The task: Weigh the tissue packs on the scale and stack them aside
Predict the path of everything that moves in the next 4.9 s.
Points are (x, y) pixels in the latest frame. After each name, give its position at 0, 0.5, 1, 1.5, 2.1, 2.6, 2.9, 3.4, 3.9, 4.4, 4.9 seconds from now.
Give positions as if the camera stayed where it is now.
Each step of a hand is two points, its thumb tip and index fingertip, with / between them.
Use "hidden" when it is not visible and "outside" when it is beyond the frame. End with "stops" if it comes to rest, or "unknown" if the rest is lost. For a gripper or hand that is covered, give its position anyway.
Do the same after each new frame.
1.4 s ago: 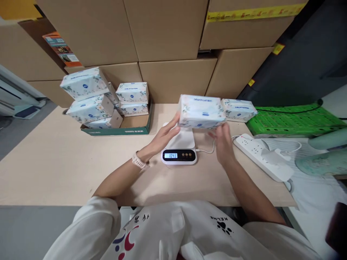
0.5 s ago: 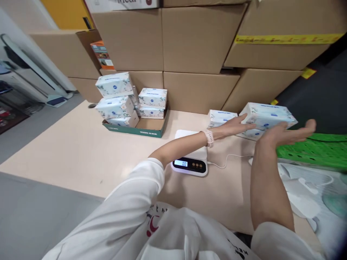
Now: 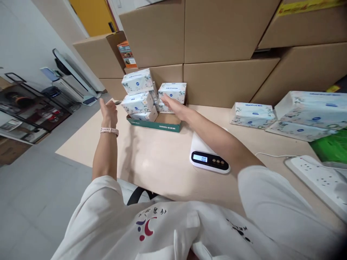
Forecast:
floral Manhua tissue pack: (137, 103) (147, 107) (221, 122) (213, 130) (214, 130) (214, 130) (214, 130) (214, 130) (214, 130) (214, 130) (218, 126)
left hand: (99, 98)/(115, 97) (131, 103)/(140, 99) (203, 139)/(200, 113) (201, 143)/(198, 123) (179, 134)/(181, 134) (180, 135)/(182, 134) (180, 136)/(182, 135) (181, 137)/(182, 134) (181, 137)/(183, 135) (182, 136)/(186, 134) (206, 129)/(208, 124)
right hand: (166, 92)/(162, 101) (157, 99)/(162, 99) (245, 137)/(244, 119) (233, 142)/(230, 128) (276, 144)/(275, 139) (266, 145)/(267, 139) (264, 145)/(265, 139) (258, 144)/(256, 140) (256, 144)/(253, 141) (239, 147)/(229, 140) (232, 141)/(235, 126)

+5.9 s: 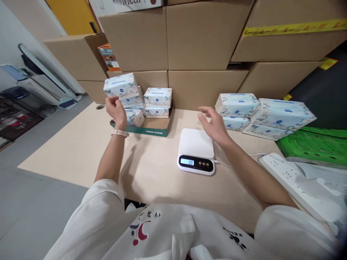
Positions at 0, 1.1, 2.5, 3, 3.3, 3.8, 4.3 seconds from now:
floral Manhua tissue pack: (134, 118) (140, 111) (199, 136) stops
left hand: (119, 103)/(122, 100) (125, 97)/(132, 107) (168, 132)/(175, 135) (167, 132)/(175, 135) (168, 131)/(175, 135) (168, 131)/(175, 136) (172, 135)/(177, 131)
right hand: (198, 114)/(196, 110) (149, 106)/(149, 107) (225, 144)/(222, 138) (224, 146)/(219, 142) (224, 146)/(218, 142) (223, 147)/(217, 145) (225, 146)/(221, 138)

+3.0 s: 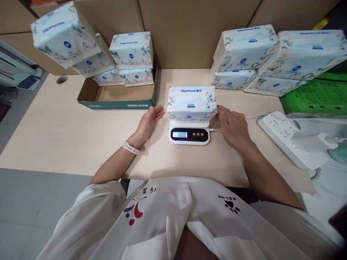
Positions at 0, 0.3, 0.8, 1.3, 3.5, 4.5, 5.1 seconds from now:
floral Manhua tissue pack: (65, 34) (65, 34) (65, 34) (65, 34) (63, 37) (192, 103) (194, 103)
left hand: (152, 104)/(163, 106) (152, 102)/(163, 106) (152, 103)/(163, 107) (157, 107)/(165, 101) (37, 32)/(50, 31) (166, 104)/(167, 94) (159, 109)/(163, 104)

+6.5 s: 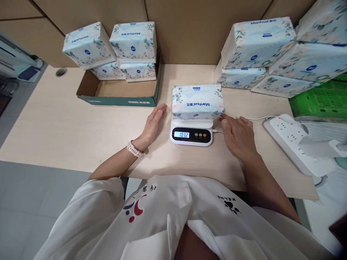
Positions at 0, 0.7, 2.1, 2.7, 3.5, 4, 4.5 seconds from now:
floral Manhua tissue pack: (198, 101) (198, 101) (207, 93) (279, 1) (291, 8) stops
floral Manhua tissue pack: (133, 40) (133, 40) (133, 40) (133, 40) (133, 40) (141, 36) (195, 100)
left hand: (162, 109)/(166, 105) (162, 109)/(166, 104) (190, 103)/(189, 78) (269, 21)/outside unknown
right hand: (224, 120)/(216, 116) (224, 120)/(215, 118) (219, 115)/(231, 87) (303, 8)/outside (168, 11)/(160, 31) (167, 18)/(151, 32) (224, 104)/(212, 93)

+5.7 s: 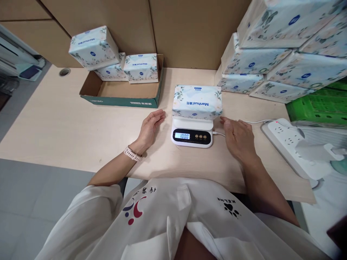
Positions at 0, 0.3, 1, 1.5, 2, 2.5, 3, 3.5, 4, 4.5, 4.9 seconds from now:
floral Manhua tissue pack: (197, 101) (197, 101) (197, 101) (197, 101) (197, 101) (197, 101) (197, 101) (214, 89) hidden outside outside
left hand: (160, 116)/(163, 112) (161, 116)/(163, 112) (161, 115)/(163, 112) (161, 116)/(163, 112) (161, 115)/(163, 112) (161, 115)/(163, 112) (159, 106)/(169, 106) (193, 89)/(197, 71) unknown
right hand: (227, 122)/(216, 120) (226, 122)/(216, 121) (225, 123)/(216, 123) (224, 123)/(217, 122) (224, 124)/(217, 122) (223, 124)/(217, 121) (217, 125)/(220, 104) (219, 122)/(233, 92) unknown

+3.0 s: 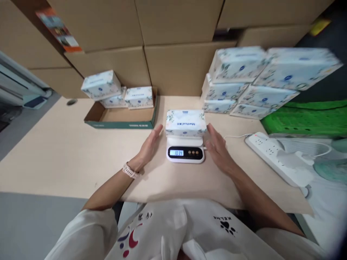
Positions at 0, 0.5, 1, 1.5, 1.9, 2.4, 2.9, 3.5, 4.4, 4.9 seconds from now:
floral Manhua tissue pack: (185, 123) (197, 112) outside (339, 27) (285, 45) (285, 45) (285, 45) (285, 45) (285, 45) hidden
floral Manhua tissue pack: (139, 97) (139, 97) (139, 97) (139, 97) (139, 97) (136, 97) (137, 99) (186, 113) (189, 121) (189, 121)
left hand: (155, 126)/(164, 125) (180, 113)/(183, 100) (312, 41)/outside (265, 54)/(287, 14) (104, 79)/(101, 69) (120, 93)/(124, 98) (125, 91)/(131, 96) (170, 111)/(174, 105) (156, 133)/(158, 132) (156, 133)/(159, 132)
right hand: (205, 140)/(206, 122) (206, 137)/(213, 113) outside (338, 41)/outside (219, 50)/(215, 42) (142, 85)/(144, 93) (137, 90)/(142, 88) (201, 111)/(195, 102) (222, 133)/(226, 118) (213, 136)/(213, 124)

